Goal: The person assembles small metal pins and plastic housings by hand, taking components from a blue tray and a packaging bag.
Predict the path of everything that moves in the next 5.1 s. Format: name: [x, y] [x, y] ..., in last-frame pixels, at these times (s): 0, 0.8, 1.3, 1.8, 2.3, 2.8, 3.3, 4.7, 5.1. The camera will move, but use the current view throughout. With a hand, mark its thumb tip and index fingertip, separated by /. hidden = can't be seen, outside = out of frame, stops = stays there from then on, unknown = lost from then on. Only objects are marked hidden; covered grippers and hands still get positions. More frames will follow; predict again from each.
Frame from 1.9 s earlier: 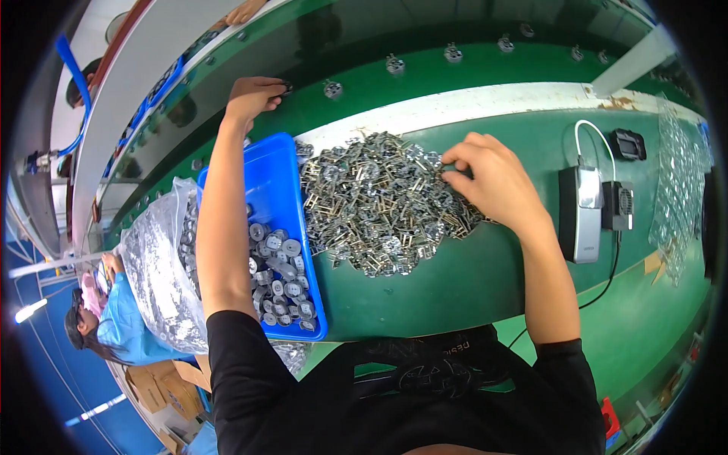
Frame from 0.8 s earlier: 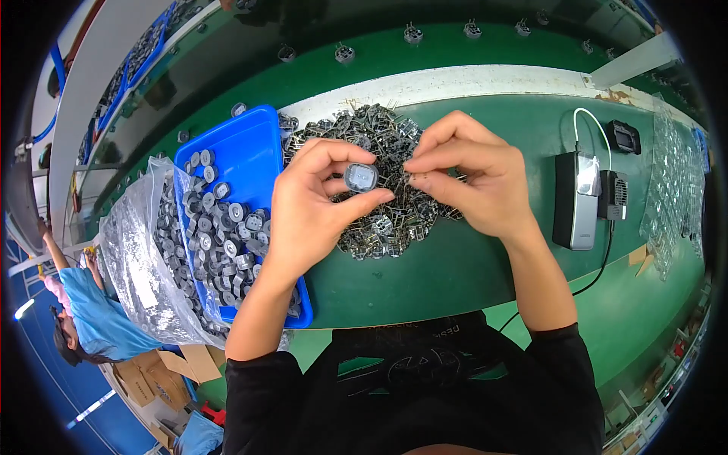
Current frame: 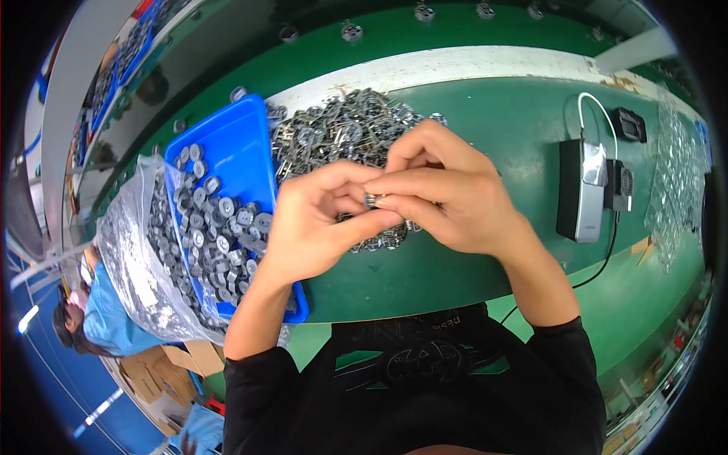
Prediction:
grey plastic housing: [369, 200] outside stops
grey plastic housing: [239, 94] [239, 94] [263, 78] [387, 161] [398, 172] [272, 53] [301, 41] stops
grey plastic housing: hidden hidden hidden [197, 110] [197, 110] hidden hidden [379, 176] [383, 175]
metal pin insert: hidden [457, 148] [453, 126] [406, 156] [403, 171] [273, 51] [301, 38] stops
metal pin insert: hidden hidden hidden hidden hidden hidden [427, 131] [387, 169] [386, 174]
left hand: [388, 214]/[383, 180] [234, 56]/[231, 52] [270, 87]/[265, 76] [391, 176]/[386, 139] [406, 188]/[403, 153] [269, 59]/[273, 46] [240, 65]/[243, 60] [405, 186]/[373, 163] [401, 194]/[389, 158]
right hand: [390, 193]/[375, 180] [463, 142]/[468, 141] [457, 123]/[463, 122] [408, 156]/[412, 145] [405, 167]/[412, 158] [454, 123]/[442, 108] [437, 139]/[434, 130] [398, 169]/[399, 158] [397, 171]/[399, 164]

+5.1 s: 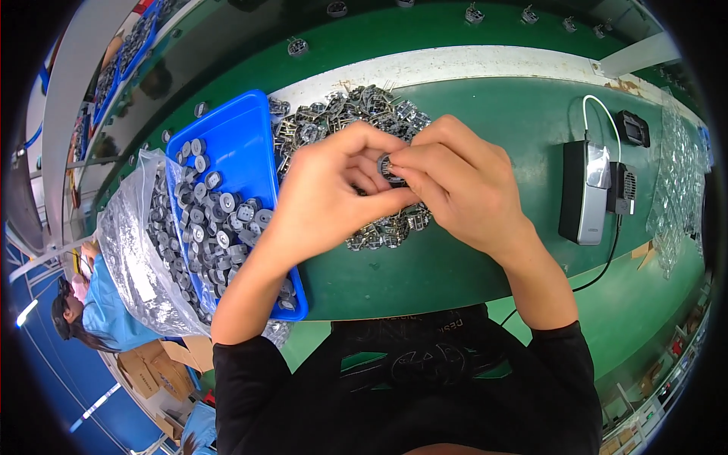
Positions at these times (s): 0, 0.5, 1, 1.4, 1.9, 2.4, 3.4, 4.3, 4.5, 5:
grey plastic housing: [390, 169] [261, 41] [250, 50] stops
grey plastic housing: [201, 109] [201, 109] [201, 109] [214, 81] [366, 154] [390, 173] [269, 58] stops
grey plastic housing: hidden hidden hidden hidden [178, 123] [178, 123] [178, 123] [253, 78] [352, 149] [386, 171]
metal pin insert: [392, 168] [263, 39] [250, 48] stops
metal pin insert: hidden hidden [437, 138] [444, 129] [404, 151] [391, 171] [269, 59] stops
metal pin insert: hidden hidden hidden hidden hidden hidden [425, 125] [442, 124] [409, 141] [392, 169]
left hand: [406, 190]/[396, 154] [255, 44]/[256, 35] [211, 74]/[209, 70] [233, 90]/[226, 78] [371, 176]/[375, 134] [393, 194]/[399, 154] [221, 75]/[218, 72] [274, 95]/[258, 66] [374, 165]/[343, 126] [410, 193]/[382, 158]
right hand: [403, 167]/[405, 159] [465, 124]/[453, 110] [444, 146]/[440, 131] [453, 130]/[447, 122] [410, 155]/[405, 137] [401, 167]/[398, 157] [434, 133]/[428, 119] [449, 126]/[451, 117] [417, 145]/[422, 131] [408, 165]/[412, 160]

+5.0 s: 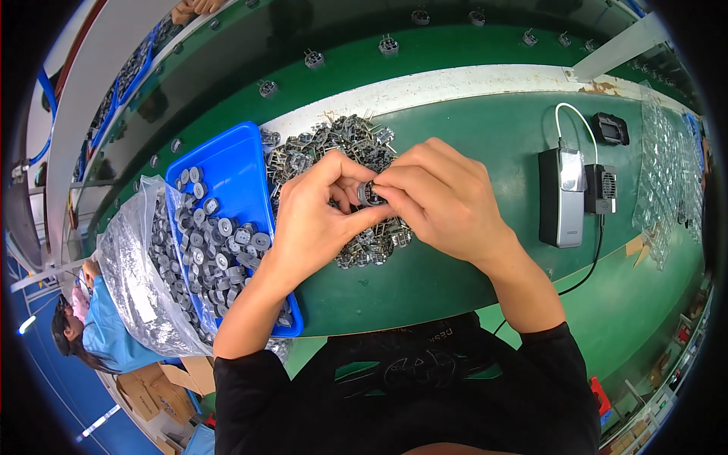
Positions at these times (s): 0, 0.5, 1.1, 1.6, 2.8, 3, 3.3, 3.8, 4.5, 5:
grey plastic housing: [369, 193] [269, 100] [354, 56] stops
grey plastic housing: hidden hidden hidden [244, 236] [378, 184] [377, 184] [376, 180] [372, 181] [285, 99] [265, 59]
grey plastic housing: hidden hidden hidden hidden [355, 188] [354, 190] [353, 188] [347, 190] [253, 102] [246, 89]
metal pin insert: [374, 191] [272, 99] [258, 91] [258, 91] [258, 91] [258, 91] [258, 91] [258, 91] [258, 91] hidden
metal pin insert: hidden hidden [406, 140] [434, 133] [381, 179] [379, 181] [378, 178] [375, 178] [288, 98] [266, 58]
left hand: [392, 212]/[365, 182] [264, 102]/[264, 91] [225, 145]/[221, 138] [257, 243]/[255, 221] [370, 191]/[377, 164] [368, 191]/[376, 166] [369, 190]/[375, 163] [363, 191]/[367, 160] [283, 99]/[287, 87] [265, 59]/[267, 53]
right hand: [388, 187]/[390, 182] [426, 137]/[413, 122] [423, 143]/[422, 135] [449, 136]/[434, 122] [401, 184]/[396, 176] [403, 187]/[400, 182] [401, 190]/[397, 179] [402, 183]/[394, 173] [443, 127]/[427, 107] [421, 140]/[405, 124]

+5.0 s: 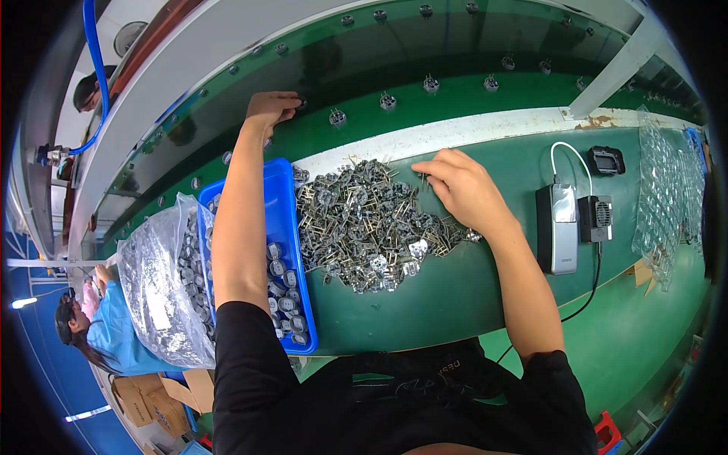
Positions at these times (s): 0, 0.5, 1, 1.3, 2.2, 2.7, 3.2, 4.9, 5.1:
grey plastic housing: [300, 102] [319, 103] [319, 103] [319, 103] [319, 103] [365, 76] [444, 161] [333, 95] [346, 98]
grey plastic housing: [293, 129] [289, 122] [379, 210] [389, 219] [340, 123] [392, 108] stops
metal pin insert: [301, 101] [319, 101] [319, 101] [319, 101] [319, 101] [365, 76] [449, 161] [333, 94] [346, 98]
metal pin insert: [422, 179] [449, 184] [387, 204] [386, 214] [348, 115] [387, 108] stops
left hand: [298, 101]/[300, 95] [286, 123]/[291, 111] [391, 223]/[379, 195] [399, 232]/[390, 207] [328, 116]/[328, 114] [345, 91]/[344, 82] [403, 183]/[404, 162] [320, 90]/[320, 83] [328, 91]/[324, 90]
right hand: [434, 182]/[420, 168] [461, 184]/[454, 180] [401, 209]/[401, 199] [402, 214]/[402, 206] [407, 211]/[399, 193] [407, 210]/[408, 201] [416, 193]/[420, 163] [425, 185]/[420, 174] [425, 197]/[423, 189]

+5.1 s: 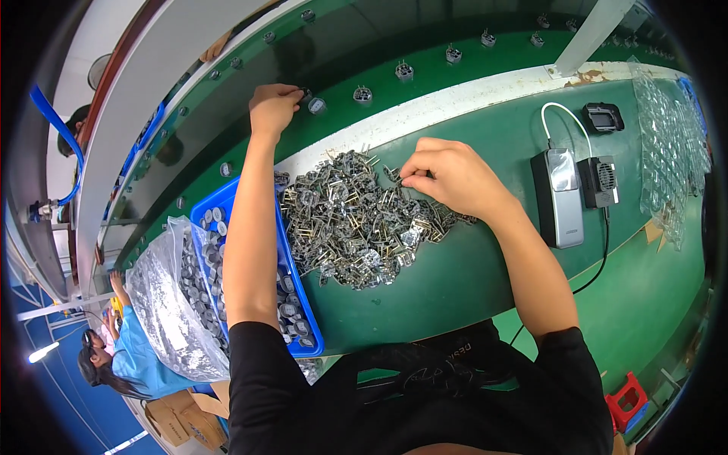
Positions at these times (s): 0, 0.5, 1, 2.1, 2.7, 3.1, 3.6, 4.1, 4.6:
grey plastic housing: [305, 96] [322, 86] stops
grey plastic housing: [317, 106] [322, 102] [346, 144] [365, 162] [371, 166] [380, 171] [386, 181] [385, 185] [325, 127]
metal pin insert: [395, 174] [419, 146] [415, 163] [365, 172] [378, 156] [387, 154] [365, 184] [371, 186] [325, 126]
left hand: [297, 87]/[294, 87] [327, 107]/[309, 100] [347, 159]/[335, 138] [378, 178]/[378, 146] [392, 181]/[388, 141] [395, 193]/[393, 157] [399, 200]/[401, 163] [396, 204]/[401, 170] [328, 130]/[328, 118]
right hand: [410, 182]/[407, 173] [426, 160]/[420, 150] [429, 167]/[421, 159] [417, 171]/[395, 158] [415, 160]/[405, 124] [416, 158]/[409, 136] [405, 176]/[400, 165] [403, 180]/[396, 170] [418, 172]/[389, 165]

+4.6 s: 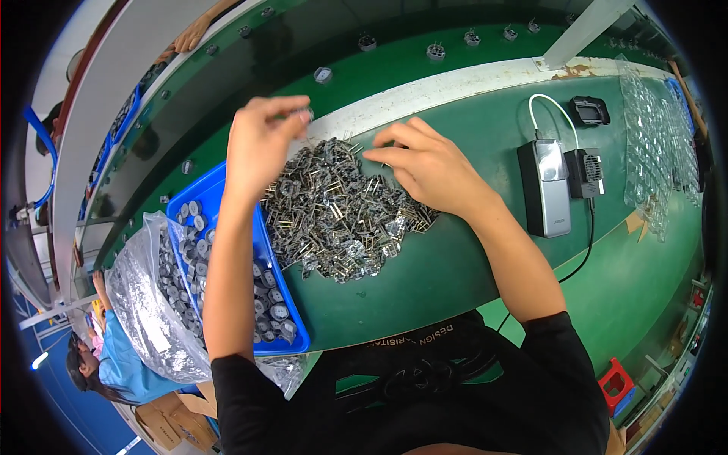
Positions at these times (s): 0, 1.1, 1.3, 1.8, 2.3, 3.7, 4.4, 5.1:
grey plastic housing: [305, 115] [346, 81] stops
grey plastic housing: [323, 75] [392, 110] [401, 134] [294, 106] [272, 123] [296, 111] stops
grey plastic housing: [215, 149] [215, 149] [215, 149] [215, 149] [215, 149] [352, 140] [346, 134] [346, 140]
metal pin insert: [306, 114] [346, 79] stops
metal pin insert: hidden [425, 118] [419, 132] [296, 105] [272, 121] [296, 109] stops
metal pin insert: hidden hidden hidden hidden [364, 150] [378, 147] [370, 145] [380, 130]
left hand: [307, 118]/[307, 106] [375, 124]/[376, 97] [387, 150]/[388, 122] [286, 111]/[287, 99] [262, 117]/[259, 101] [364, 155]/[361, 124] [360, 143]/[349, 112] [365, 144]/[357, 115]
right hand: [401, 161]/[372, 154] [414, 119]/[416, 110] [408, 128]/[410, 122] [385, 149]/[371, 133] [370, 154]/[374, 147] [389, 136]/[379, 134] [377, 158]/[378, 140] [390, 143]/[390, 132]

